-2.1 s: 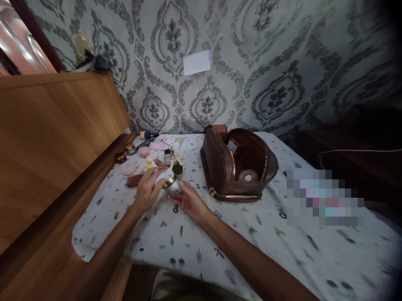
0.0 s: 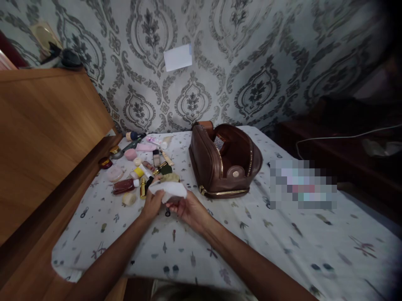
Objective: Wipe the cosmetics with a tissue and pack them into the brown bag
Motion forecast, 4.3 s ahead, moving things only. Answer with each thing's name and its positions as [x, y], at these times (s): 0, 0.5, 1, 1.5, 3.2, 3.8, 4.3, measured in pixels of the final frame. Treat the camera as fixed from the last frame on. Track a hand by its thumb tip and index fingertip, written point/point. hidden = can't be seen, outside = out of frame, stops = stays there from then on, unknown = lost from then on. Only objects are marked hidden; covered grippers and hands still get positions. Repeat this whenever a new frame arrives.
white tissue: [168, 190] [169, 191] [169, 193] [170, 194] [154, 181] [174, 192] hidden
frosted jar with gold lid: [170, 184] [170, 187] [169, 192] [170, 186] [164, 194] [171, 182] [164, 191]
right hand: [177, 182]/[169, 188] [179, 179]/[168, 183] [177, 182]/[171, 186] [177, 181]/[171, 185] [166, 199]/[170, 184] [178, 186]/[177, 183] [170, 197]/[170, 181]

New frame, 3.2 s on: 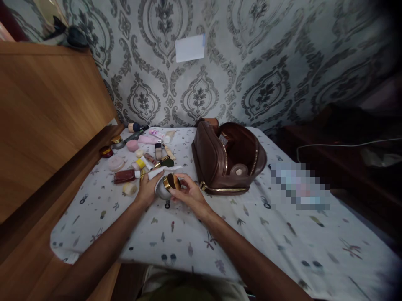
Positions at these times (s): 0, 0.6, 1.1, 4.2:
white tissue: [157, 172] [175, 185] hidden [174, 192]
frosted jar with gold lid: [166, 186] [174, 175] [167, 183] hidden
left hand: [164, 171]/[161, 170] [174, 186]/[170, 169] unknown
right hand: [169, 190]/[173, 177] [182, 179]/[180, 176] [173, 189]/[173, 174] [213, 150]/[214, 145]

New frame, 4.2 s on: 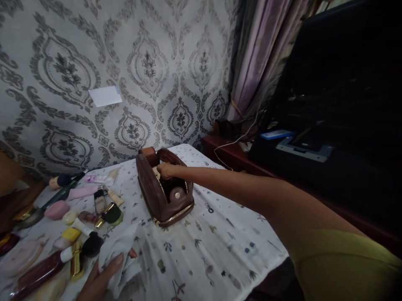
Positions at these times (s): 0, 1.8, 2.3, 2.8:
white tissue: [118, 255] [132, 257] stops
left hand: [121, 249]/[126, 254] [154, 179]/[159, 171] [165, 176]/[161, 172] unknown
right hand: [155, 179]/[155, 173] [178, 229]/[174, 232] [175, 229]/[175, 237] [172, 233]/[172, 240]

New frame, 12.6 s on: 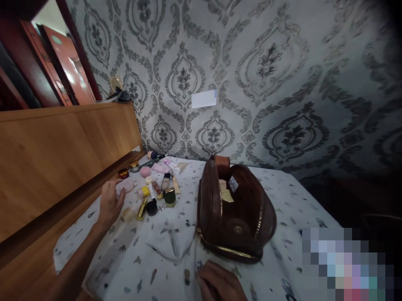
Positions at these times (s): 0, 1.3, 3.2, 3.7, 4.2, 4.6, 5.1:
round pink compact: [128, 186] [128, 186] hidden hidden hidden [150, 197] [182, 236]
left hand: [124, 187]/[124, 182] [169, 182]/[165, 179] [126, 189]/[129, 183] [133, 188]/[134, 182] unknown

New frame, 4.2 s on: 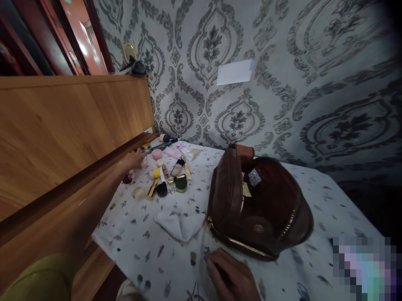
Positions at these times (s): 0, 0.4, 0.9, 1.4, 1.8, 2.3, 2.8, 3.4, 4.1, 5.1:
white tissue: [180, 223] [180, 223] [180, 223] [178, 210] [183, 205] [183, 232] [190, 221] [190, 229] [183, 237] [185, 233]
round pink compact: hidden [163, 180] [193, 224] [199, 223] [191, 232] [196, 219] [195, 226] [198, 232] hidden [196, 234]
right hand: [210, 260]/[206, 269] [205, 250]/[202, 258] [205, 224]/[195, 216] [210, 227]/[201, 213] [203, 233]/[194, 216] [209, 221]/[201, 210] [201, 227]/[197, 213] [199, 227]/[190, 218] [193, 233]/[187, 226] [199, 229]/[186, 220]

